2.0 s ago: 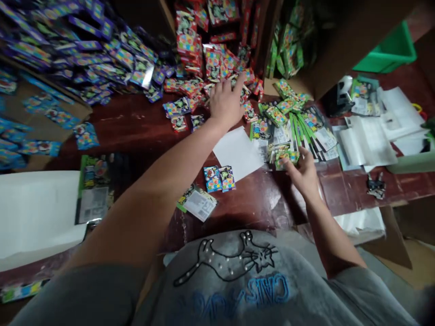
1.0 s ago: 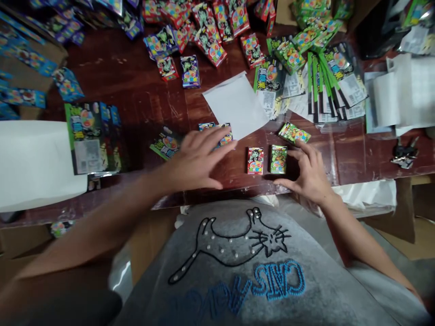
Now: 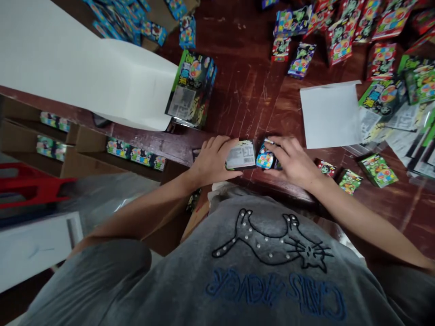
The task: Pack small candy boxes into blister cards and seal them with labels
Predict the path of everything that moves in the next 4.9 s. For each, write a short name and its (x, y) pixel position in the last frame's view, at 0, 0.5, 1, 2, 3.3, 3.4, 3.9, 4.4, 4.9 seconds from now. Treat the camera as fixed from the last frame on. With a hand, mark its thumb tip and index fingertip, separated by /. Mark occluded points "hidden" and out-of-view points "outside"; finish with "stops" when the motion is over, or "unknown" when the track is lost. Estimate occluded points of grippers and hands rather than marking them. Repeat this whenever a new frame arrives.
green and black blister card: (231, 155) (241, 160) (253, 157) (273, 161) (283, 158) (276, 158) (266, 153) (268, 153) (273, 152)
red candy box: (326, 169) (326, 169) (326, 169) (299, 167) hidden hidden hidden hidden hidden
green candy box: (350, 181) (350, 181) (350, 181) hidden (297, 129) hidden hidden hidden hidden
left hand: (238, 171)/(238, 140) (246, 178)/(251, 147) (253, 175)/(258, 142) (270, 179)/(281, 147) (286, 142)/(285, 122) (280, 144)/(276, 129) (261, 127)/(263, 126) (266, 125)/(265, 128) (273, 128)/(270, 131)
right hand: (265, 171)/(262, 143) (279, 180)/(276, 146) (276, 181)/(279, 140) (310, 201)/(339, 151) (306, 141)/(301, 133) (299, 139)/(292, 134) (284, 136)/(284, 131) (281, 128)/(283, 128) (293, 127)/(288, 130)

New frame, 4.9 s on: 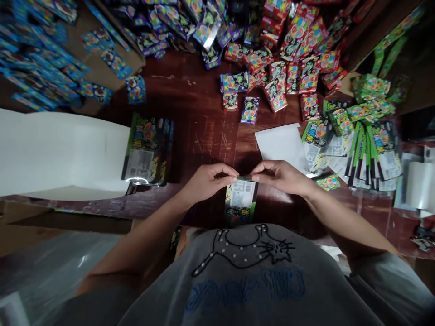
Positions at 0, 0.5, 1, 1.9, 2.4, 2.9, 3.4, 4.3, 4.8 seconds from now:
green and black blister card: (241, 200) (241, 198) (243, 195) (243, 195) (243, 195) (243, 195) (243, 195) (236, 211) (225, 163)
white label sheet: (281, 148) (281, 148) (276, 141) (279, 154) (275, 151) (275, 152) (273, 149) (273, 140) (273, 140)
left hand: (237, 179)/(236, 178) (237, 177)/(238, 177) (286, 150)/(278, 126) (276, 118)/(261, 132) (273, 129)/(266, 132) (271, 130)/(267, 131) (261, 142)/(253, 129) (230, 190)/(232, 187) (196, 175)/(181, 157)
right hand: (253, 179)/(251, 177) (258, 187)/(249, 182) (283, 142)/(281, 137) (311, 123)/(312, 143) (304, 130)/(300, 132) (298, 135)/(302, 109) unknown

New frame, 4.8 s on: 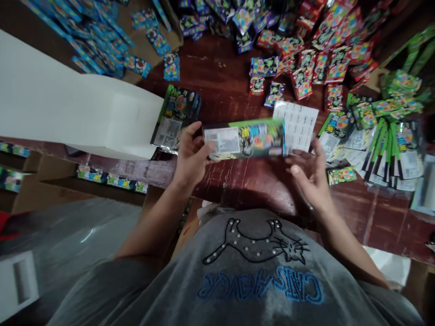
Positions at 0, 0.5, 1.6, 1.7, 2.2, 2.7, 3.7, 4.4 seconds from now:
green and black blister card: (245, 139) (261, 162) (257, 187) (256, 187) (258, 187) (258, 186) (165, 114) (165, 114)
green and black blister card: hidden hidden hidden hidden hidden hidden (402, 160) (290, 167)
left hand: (219, 144)/(206, 128) (248, 192)/(239, 171) (251, 165)/(250, 166) (251, 163)/(250, 164) (253, 169)/(252, 168) (251, 179)/(253, 166) (263, 117)/(261, 100) (294, 168)/(293, 167)
right hand: (289, 168)/(316, 136) (281, 159)/(310, 129) (267, 170)/(283, 133) (264, 166)/(283, 128) (269, 171)/(267, 161) (261, 169)/(260, 159) (390, 171)/(404, 165) (297, 167)/(303, 138)

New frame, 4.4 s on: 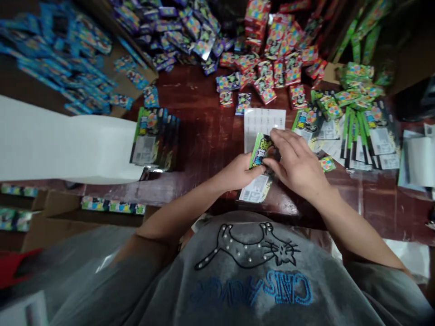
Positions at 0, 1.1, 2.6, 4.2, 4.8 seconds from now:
green and black blister card: (260, 168) (223, 189) (224, 169) stops
green candy box: (327, 164) (327, 164) (327, 164) (323, 178) (321, 185)
blue candy box: (151, 96) (151, 96) (148, 88) (262, 177) (262, 177)
purple candy box: (228, 82) (228, 82) (232, 101) (277, 179) (277, 179)
red candy box: (226, 99) (226, 99) (226, 99) (224, 97) (278, 144)
left hand: (266, 169)/(266, 167) (220, 187)/(224, 179) (163, 97)/(151, 77) (226, 110)/(230, 81) (287, 122)/(287, 144)
right hand: (262, 167)/(263, 139) (223, 177)/(226, 177) (237, 105)/(226, 97) (318, 177)/(332, 159) (315, 194)/(322, 169)

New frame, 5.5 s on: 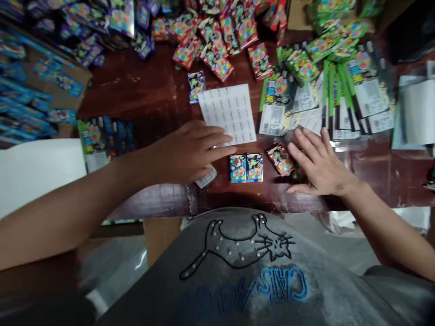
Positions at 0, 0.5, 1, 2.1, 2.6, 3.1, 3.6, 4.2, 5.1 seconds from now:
green and black blister card: (204, 175) (201, 183) (207, 184) (209, 183) (218, 181) (220, 179) (221, 178) (228, 183) (218, 181)
green candy box: (299, 172) (310, 165) (310, 165) (310, 165) (310, 165) (310, 165) (310, 165) (309, 166) (245, 144)
blue candy box: (238, 168) (238, 168) (226, 187) hidden hidden hidden hidden hidden hidden
purple candy box: (255, 168) (249, 167) (240, 188) (241, 184) (241, 181) hidden hidden hidden hidden
red candy box: (280, 159) (280, 159) (280, 159) (280, 159) (279, 157) (253, 176) (256, 165) (252, 180) hidden
left hand: (211, 166)/(236, 153) (202, 197)/(205, 170) (209, 198)/(207, 170) (216, 198)/(216, 170) (223, 199)/(225, 168) (228, 195)/(229, 166) (228, 195)/(229, 164) (236, 196)/(248, 170) (219, 171)/(219, 143)
right hand: (283, 192)/(281, 145) (241, 184)/(234, 159) (237, 207)/(226, 170) (240, 201)/(242, 176) (258, 200)/(250, 171) (251, 193)/(240, 170) (250, 188)/(248, 157) (287, 183)/(317, 144) (246, 166)/(233, 149)

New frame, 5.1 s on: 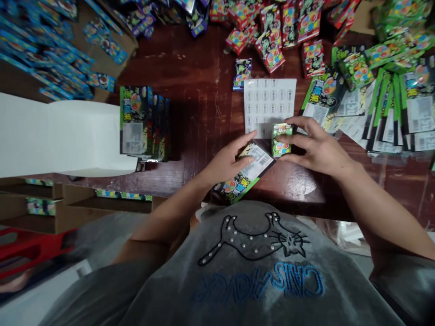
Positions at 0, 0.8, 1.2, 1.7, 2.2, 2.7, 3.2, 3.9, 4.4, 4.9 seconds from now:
green and black blister card: (245, 172) (248, 165) (234, 175) (232, 175) (232, 175) (233, 166) (233, 166) (233, 166) (235, 177) (231, 181)
white label sheet: (269, 106) (269, 106) (269, 106) (269, 106) (269, 106) (266, 112) (260, 101) (256, 106) (252, 108) (252, 108)
green candy box: (282, 139) (248, 134) hidden hidden hidden hidden hidden hidden hidden hidden
left hand: (253, 161)/(257, 133) (248, 155)/(235, 126) (217, 154)/(221, 147) (217, 148)/(219, 145) (218, 149)/(219, 147) (241, 117)/(242, 106) (250, 85)/(244, 68) (235, 113)/(230, 97) (223, 151)/(226, 147) (223, 157)/(221, 153)
right hand: (282, 160)/(275, 141) (251, 136)/(247, 135) (242, 158)/(248, 144) (236, 153)/(233, 145) (230, 147)/(234, 150) (268, 91)/(272, 86) (270, 74)/(271, 79) (266, 76)/(272, 45) (223, 150)/(224, 121) (226, 157)/(220, 112)

